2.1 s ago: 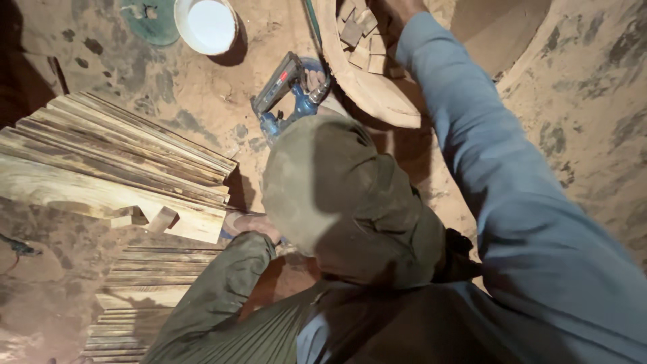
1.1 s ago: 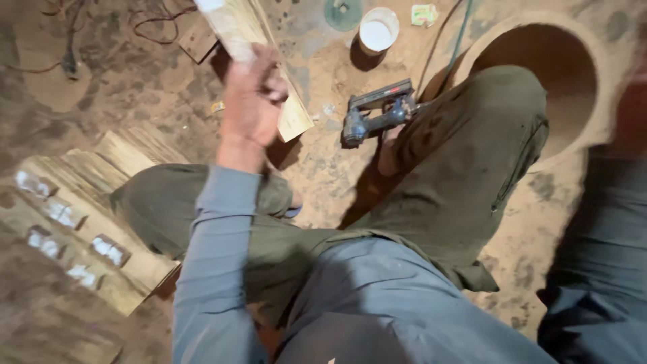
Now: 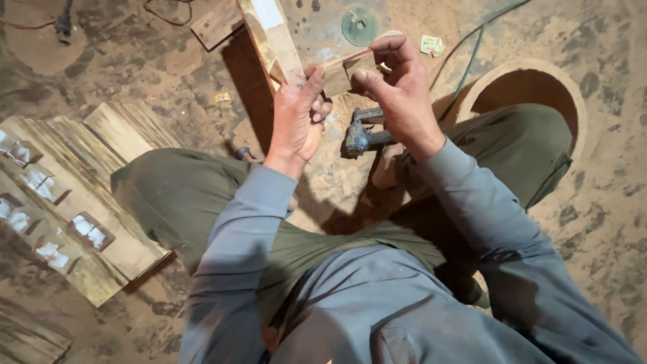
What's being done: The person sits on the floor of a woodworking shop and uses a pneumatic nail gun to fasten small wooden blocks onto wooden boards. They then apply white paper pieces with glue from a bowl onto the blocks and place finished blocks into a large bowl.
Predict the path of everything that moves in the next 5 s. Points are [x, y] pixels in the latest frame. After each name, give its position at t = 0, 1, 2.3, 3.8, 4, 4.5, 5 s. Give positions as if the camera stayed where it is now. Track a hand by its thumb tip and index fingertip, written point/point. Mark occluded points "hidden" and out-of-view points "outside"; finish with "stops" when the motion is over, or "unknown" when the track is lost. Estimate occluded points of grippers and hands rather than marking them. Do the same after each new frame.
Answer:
flat wooden glue spreader with white tip: [280, 40] [320, 44] [330, 86] [325, 82] [330, 82] [331, 95] hidden
pair of small wooden blocks: [347, 73] [343, 106] [299, 91] [291, 90] [290, 91] [276, 61] [40, 228]
left hand: [319, 74]/[315, 69] [349, 146]/[347, 74] [292, 127]/[294, 52] [278, 131]/[282, 50] [278, 134]/[285, 49] [280, 114]/[266, 29] [92, 231]/[0, 235]
right hand: [360, 72]/[374, 49] [356, 114]/[358, 89] [345, 119]/[348, 92] [347, 109]/[352, 85] [347, 112]/[351, 87] [343, 121]/[342, 102] [372, 79]/[372, 66]

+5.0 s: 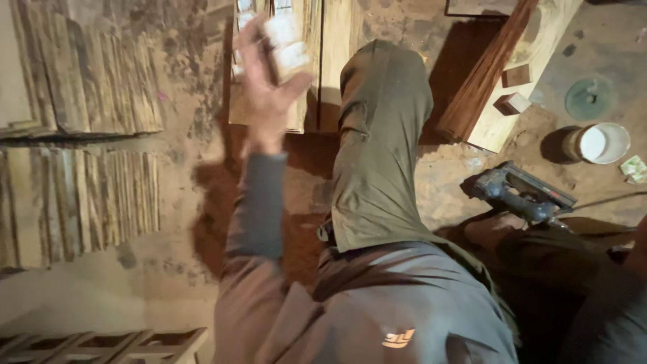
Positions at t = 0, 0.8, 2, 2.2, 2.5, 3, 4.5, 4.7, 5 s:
flat wooden glue spreader with white tip: hidden hidden [562, 2] hidden hidden hidden outside [645, 9] outside
pair of small wooden blocks: [286, 45] [273, 110] hidden hidden hidden hidden hidden [297, 115] [297, 115]
pair of small wooden blocks: hidden hidden hidden hidden hidden hidden [630, 295] outside [601, 172]
left hand: [310, 78]/[262, 28] [296, 118]/[255, 99] [541, 55]/[524, 58] [452, 135]/[443, 136] [438, 161]/[431, 162] [440, 163]/[434, 164] outside [596, 75]/[595, 67] [625, 142]/[627, 119]
right hand: [628, 158]/[641, 148] outside outside [597, 303]/[605, 306] [569, 274]/[577, 276] [546, 267]/[547, 272] [643, 304]/[631, 307] outside [602, 187]/[590, 183]

